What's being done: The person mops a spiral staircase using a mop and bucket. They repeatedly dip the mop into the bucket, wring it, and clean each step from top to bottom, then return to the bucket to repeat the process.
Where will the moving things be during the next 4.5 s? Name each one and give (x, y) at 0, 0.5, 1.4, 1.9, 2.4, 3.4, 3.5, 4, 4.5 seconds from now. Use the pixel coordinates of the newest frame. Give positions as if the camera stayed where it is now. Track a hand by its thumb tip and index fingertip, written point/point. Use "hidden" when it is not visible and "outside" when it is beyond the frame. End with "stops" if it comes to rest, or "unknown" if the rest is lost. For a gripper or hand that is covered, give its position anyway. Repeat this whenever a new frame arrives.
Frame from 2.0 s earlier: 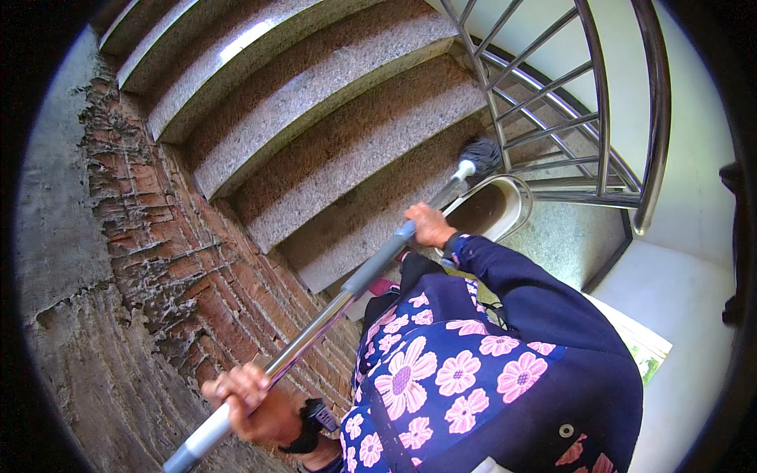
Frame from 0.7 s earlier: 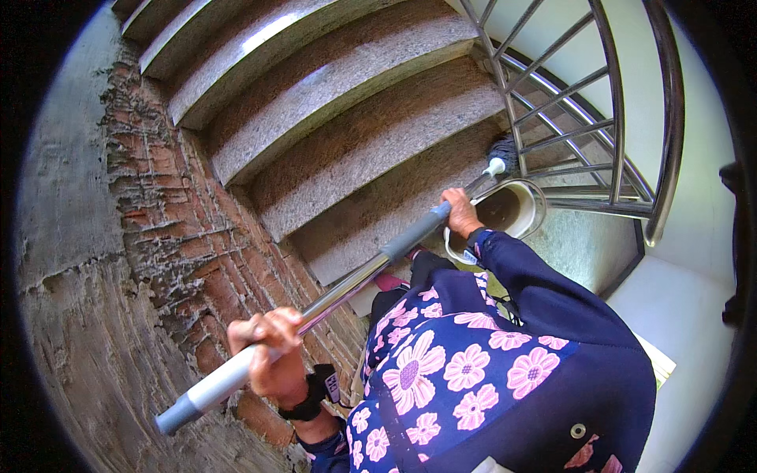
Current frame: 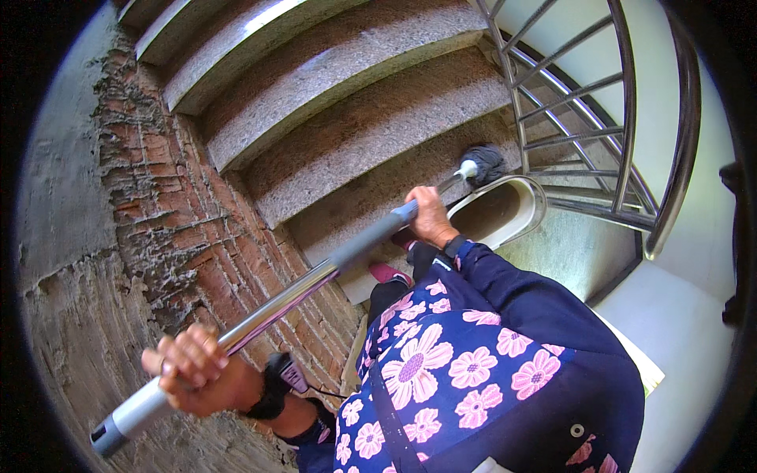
mop with metal handle and grey head: (371, 236) (395, 230) (357, 266) (362, 278) (310, 408) (324, 346) (340, 326) (327, 323) (286, 411)
left hand: (166, 376)/(180, 381) (216, 338)/(225, 338) (197, 381)/(207, 381) (232, 431)/(241, 430) outside outside outside outside outside
right hand: (411, 208)/(411, 203) (433, 201)/(432, 195) (407, 234)/(401, 227) (410, 233)/(406, 226) (331, 349)/(325, 347) (377, 279)/(373, 273) (395, 262)/(391, 255) (382, 257)/(380, 247) (312, 343)/(306, 340)

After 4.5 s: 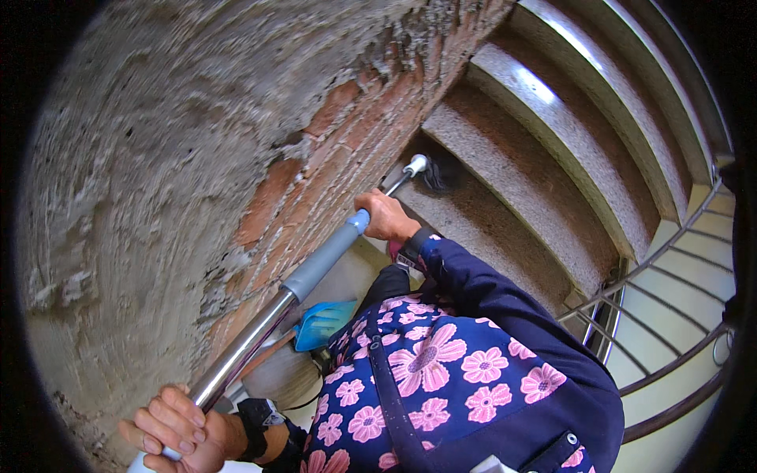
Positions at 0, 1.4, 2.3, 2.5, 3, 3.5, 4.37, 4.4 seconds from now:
mop with metal handle and grey head: (326, 255) (471, 296) (413, 283) (338, 310) (304, 350) (339, 345) (316, 324) (314, 326)
left hand: (148, 463)/(163, 448) (313, 399)/(300, 333) (180, 370)/(183, 345) (143, 447)/(144, 433) outside (271, 465)/(284, 469) (221, 455)/(232, 455) (220, 460)/(233, 460)
right hand: (365, 226)/(364, 217) (467, 302)/(467, 295) (436, 276)/(438, 269) (380, 284)/(382, 274) (342, 315)/(340, 305) (368, 298)/(365, 293) (355, 271)/(355, 262) (353, 276)/(352, 268)

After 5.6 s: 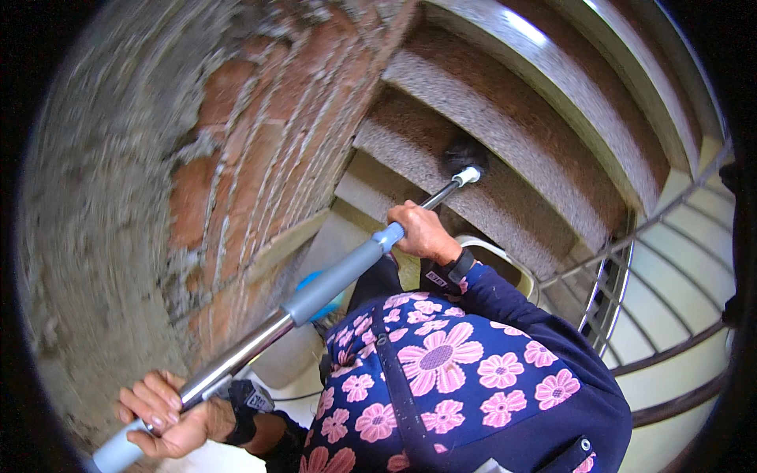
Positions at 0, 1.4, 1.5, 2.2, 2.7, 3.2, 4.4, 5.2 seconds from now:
mop with metal handle and grey head: (343, 273) (314, 322) (314, 321) (341, 369) (347, 369) (392, 345) (363, 353) (410, 337)
left hand: (133, 438)/(134, 415) (218, 404)/(223, 399) (221, 404)/(225, 400) (210, 432)/(219, 429) (205, 432)/(218, 426) (279, 430)/(288, 424) (227, 393)/(234, 384) (328, 434)/(336, 428)
right hand: (394, 236)/(397, 228) (381, 254)/(381, 248) (382, 252)/(383, 248) (383, 347)/(391, 338) (398, 338)/(408, 327) (433, 298)/(434, 296) (423, 324)/(427, 320) (446, 286)/(444, 281)

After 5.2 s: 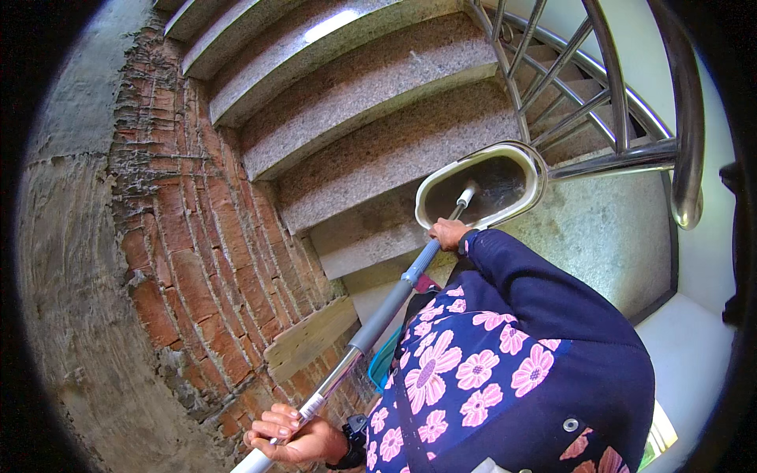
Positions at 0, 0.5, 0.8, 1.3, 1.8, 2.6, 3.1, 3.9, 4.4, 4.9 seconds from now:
mop with metal handle and grey head: (388, 307) (345, 342) (361, 317) (357, 304) (362, 319) (349, 350) (351, 367) (350, 381) (383, 381) (499, 362)
cream oval mop bucket: (479, 188) (479, 188) (479, 188) (479, 188) (478, 194) (454, 202) (457, 206) (462, 238) (500, 262) (545, 271)
left hand: (248, 440)/(277, 441) (229, 431)/(238, 430) (272, 377)/(275, 377) (253, 358)/(263, 363) (263, 375)/(273, 382) (306, 380)/(306, 379) (322, 385)/(322, 385) (303, 397)/(304, 400) (318, 388)/(318, 390) (453, 347)/(446, 347)
right hand: (440, 242)/(434, 240) (416, 271)/(413, 267) (426, 253)/(423, 246) (524, 230)/(533, 224) (538, 186)/(540, 195) (477, 179)/(481, 190) (483, 176)/(496, 189) (484, 214)/(495, 231) (522, 243)/(529, 260) (583, 267)/(574, 281)

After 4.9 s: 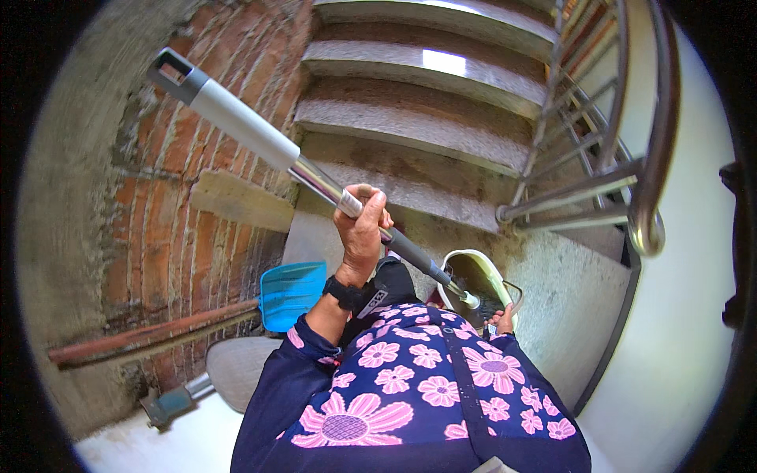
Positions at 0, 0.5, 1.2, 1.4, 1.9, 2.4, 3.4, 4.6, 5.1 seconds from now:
mop with metal handle and grey head: (408, 251) (483, 308) (496, 330) (490, 330) (463, 325) (471, 356) (524, 335) (501, 261) (493, 288)
cream oval mop bucket: (475, 287) (494, 333) (483, 339) stops
left hand: (378, 197)/(372, 193) (472, 286)/(471, 282) (483, 308)/(481, 304) (473, 309)/(472, 305) (437, 311)/(439, 304) (424, 367)/(434, 349) (511, 335)/(508, 309) (504, 214)/(502, 214) (532, 296)/(527, 288)
right hand: (512, 302)/(497, 312) (509, 353)/(495, 356) (477, 373)/(465, 382) (463, 367)/(454, 369) (464, 330)/(455, 334) (467, 333)/(450, 333) (480, 333)/(474, 338) (477, 330)/(471, 330) (473, 307)/(489, 292)

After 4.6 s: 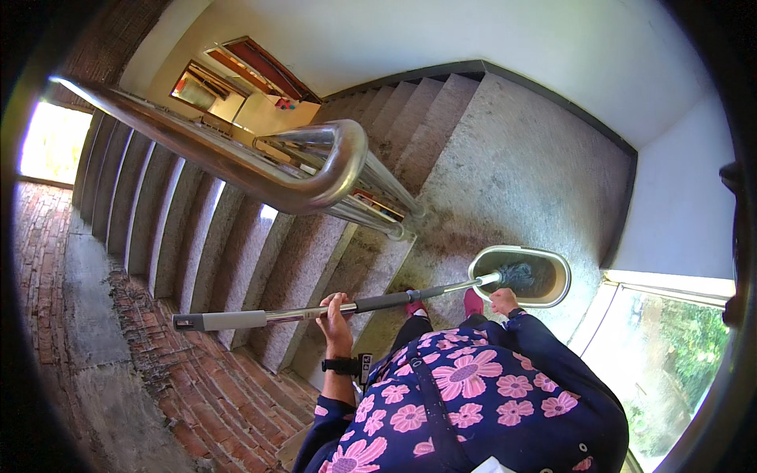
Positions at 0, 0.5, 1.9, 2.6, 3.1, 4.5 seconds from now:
mop with metal handle and grey head: (383, 302) (418, 304) (435, 311) (437, 307) (433, 308) (406, 354)
left hand: (337, 296)/(340, 294) (396, 305)/(399, 299) (417, 328)/(403, 322) (419, 321)/(415, 321) (417, 321)/(410, 318) (386, 382)/(378, 370)
right hand: (490, 296)/(490, 301) (453, 306)/(447, 284) (528, 361)/(528, 367) (511, 353)/(511, 355) (506, 349)/(505, 351) (458, 310)/(458, 322)

